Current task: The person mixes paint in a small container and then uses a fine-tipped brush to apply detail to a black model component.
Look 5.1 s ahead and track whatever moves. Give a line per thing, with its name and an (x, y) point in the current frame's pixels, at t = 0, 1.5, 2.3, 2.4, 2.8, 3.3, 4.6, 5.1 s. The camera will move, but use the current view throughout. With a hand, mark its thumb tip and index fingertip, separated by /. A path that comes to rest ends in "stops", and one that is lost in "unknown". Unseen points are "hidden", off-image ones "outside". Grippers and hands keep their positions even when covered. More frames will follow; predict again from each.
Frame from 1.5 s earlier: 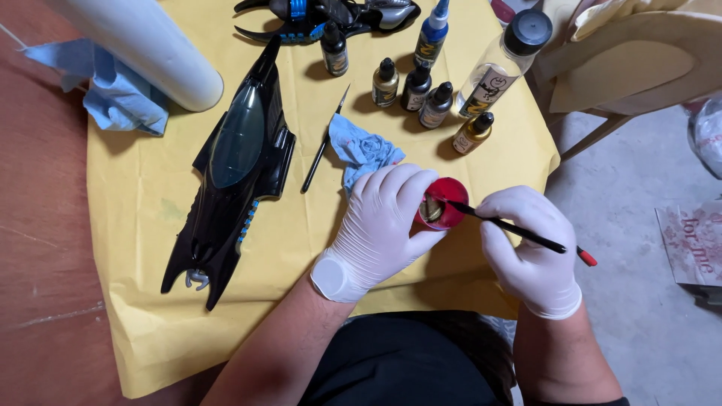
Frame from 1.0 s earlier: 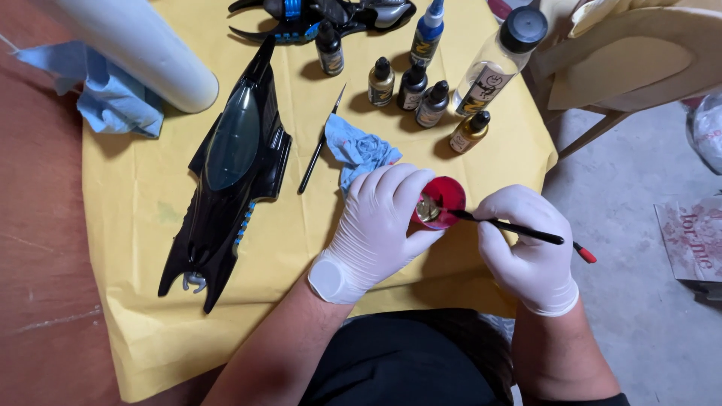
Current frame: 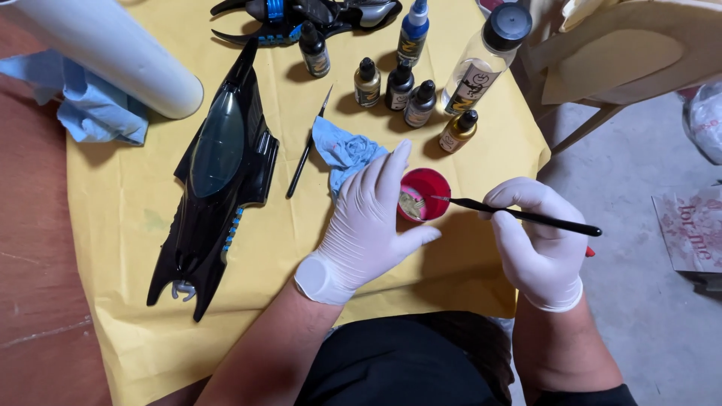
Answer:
long black fine-tipped paintbrush: (519, 214) (474, 211) (483, 215) (479, 208) (499, 212) (534, 187) (427, 265) (433, 262)
crumpled blue wiping cloth: (346, 152) (346, 152) (346, 152) (346, 152) (346, 152) (346, 152) (355, 176) (367, 185)
left hand: (435, 228)/(406, 146) (414, 217)/(415, 155) (416, 215)/(416, 156) (416, 216)/(417, 156) (424, 212)/(418, 157) (414, 212)/(404, 150) (354, 228)/(367, 181) (365, 226)/(387, 191)
right hand: (502, 208)/(494, 205) (461, 205)/(454, 205) (463, 203)/(457, 206) (460, 202)/(454, 204) (475, 200)/(468, 203) (525, 189)/(524, 183) (418, 262)/(414, 252) (423, 261)/(423, 253)

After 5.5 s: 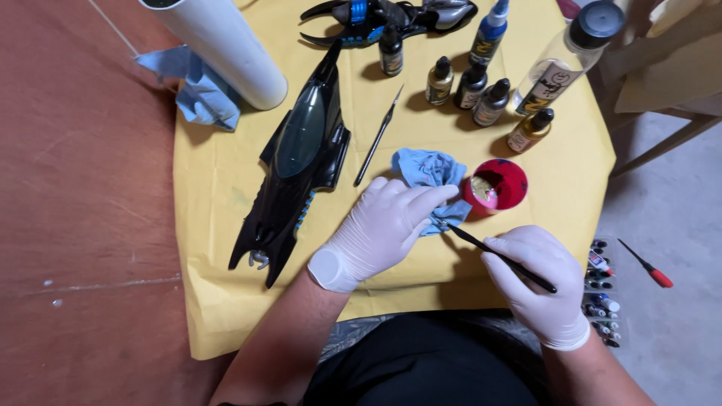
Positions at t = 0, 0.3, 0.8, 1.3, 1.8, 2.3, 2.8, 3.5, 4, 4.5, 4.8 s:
black model vehicle with tinted canopy: (294, 170) (294, 170) (294, 170) (294, 170) (294, 170) (294, 170) (294, 170) (294, 170) (313, 131) (317, 130) (304, 130)
long black fine-tipped paintbrush: (496, 254) (495, 252) (529, 252) (563, 236) (566, 242) (560, 241) (559, 241) (558, 240) (554, 245) stops
crumpled blue wiping cloth: (433, 178) (432, 183) (420, 174) (427, 131) stops
left hand: (427, 215)/(453, 191) (420, 210)/(439, 209) (415, 208)/(427, 196) (414, 175)/(456, 147) (304, 169)/(302, 166) (283, 166)/(271, 171) (223, 173)/(213, 193) (268, 177)/(239, 149) (341, 138)/(291, 96) (338, 140)/(297, 89) (328, 126)/(300, 86)
right hand: (485, 253)/(487, 243) (486, 250)/(487, 244) (530, 249)/(525, 246) (578, 251)/(564, 232) (573, 254)/(565, 231) (569, 253)/(560, 232) (567, 253)/(558, 231) (564, 249)/(554, 227) (554, 254)/(547, 233) stops

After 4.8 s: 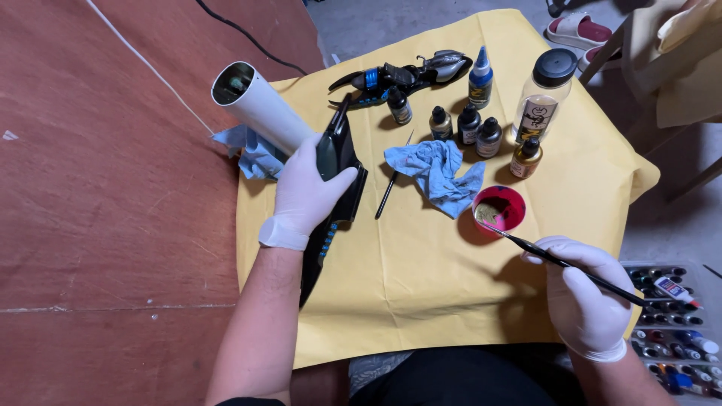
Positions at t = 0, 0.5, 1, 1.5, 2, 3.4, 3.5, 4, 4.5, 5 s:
black model vehicle with tinted canopy: (333, 175) (235, 218) (135, 320) (251, 240) (267, 241) (337, 159) (336, 158) (338, 154) (336, 157) (335, 165)
long black fine-tipped paintbrush: (564, 265) (494, 274) (363, 232) (399, 201) (404, 200) (544, 216) (543, 213) (537, 210) (547, 212) (607, 188)
left hand: (351, 170)/(329, 141) (276, 182)/(218, 141) (285, 237)/(185, 203) (268, 289)/(193, 248) (342, 281)/(332, 247) (345, 245)/(371, 235) (343, 247)/(375, 231) (343, 247)/(376, 227) (343, 246)/(377, 229) (344, 249)/(376, 241)
right hand: (566, 274)/(555, 253) (476, 307)/(458, 278) (327, 268)/(328, 221) (364, 224)/(366, 191) (369, 228)/(368, 194) (517, 207)/(521, 207) (514, 207)/(520, 204) (511, 204)/(519, 200) (524, 202)/(527, 203) (619, 178)/(603, 187)

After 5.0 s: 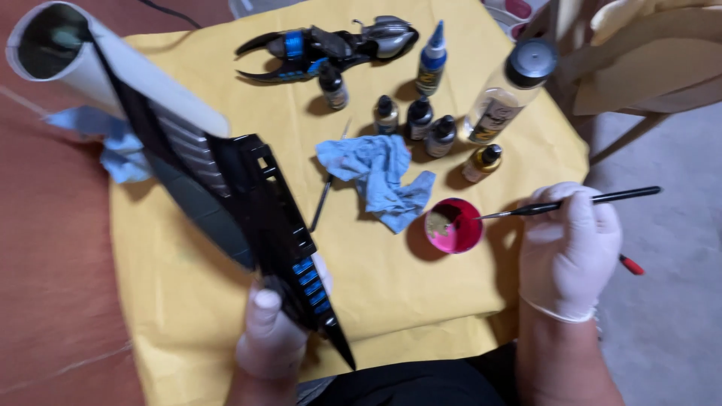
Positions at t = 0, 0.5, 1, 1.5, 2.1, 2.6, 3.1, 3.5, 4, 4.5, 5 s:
black model vehicle with tinted canopy: (243, 203) (259, 220) (293, 290) (294, 299) (286, 301) (283, 306) (275, 314) (281, 306) stops
long black fine-tipped paintbrush: (566, 204) (518, 333) outside outside outside outside outside outside outside outside outside
left hand: (269, 292)/(311, 267) (269, 304)/(327, 278) (300, 381)/(365, 349) (310, 384)/(387, 344) (309, 385)/(381, 347) (317, 391)/(381, 351) (320, 401)/(375, 343) (329, 385)/(364, 319) stops
right hand: (580, 194)/(563, 202) (511, 348)/(520, 324) outside outside (417, 405)/(415, 399) (409, 394)/(408, 392) (408, 401)/(403, 393) (397, 396)/(394, 391) (393, 391)/(391, 385) (389, 389)/(387, 385) (387, 385)/(384, 384)

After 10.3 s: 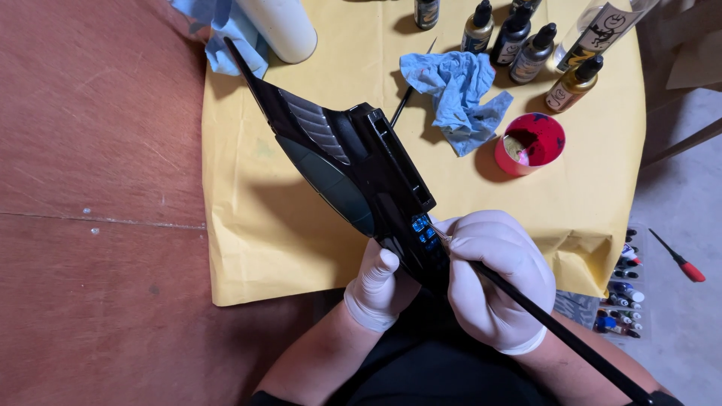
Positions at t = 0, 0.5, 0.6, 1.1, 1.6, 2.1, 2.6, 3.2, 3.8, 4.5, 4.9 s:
black model vehicle with tinted canopy: (359, 180) (360, 180) (360, 180) (359, 181) (360, 180) (337, 164) (316, 130) (333, 133) (334, 132) (333, 142) (327, 135)
long black fine-tipped paintbrush: (536, 310) (537, 311) (536, 311) (540, 313) (537, 311) (600, 286) (639, 180) (643, 173) (645, 180) (661, 158) (592, 130)
left hand: (393, 254)/(433, 217) (395, 255)/(436, 220) (394, 254)/(434, 219) (393, 255)/(432, 216) (393, 255)/(436, 218) (346, 236)/(395, 211) (294, 184)/(327, 177) (307, 182)/(340, 172) (306, 181)/(337, 177) (302, 189)/(331, 180) (304, 187)/(335, 188)
right hand: (456, 252)/(458, 244) (458, 255)/(459, 245) (458, 256)/(459, 246) (461, 256)/(462, 249) (459, 258)/(462, 246) (531, 254)/(528, 239) (634, 183)/(619, 181) (639, 185)/(636, 169) (645, 186)/(618, 171) (602, 145)/(609, 142) (548, 130)/(556, 123)

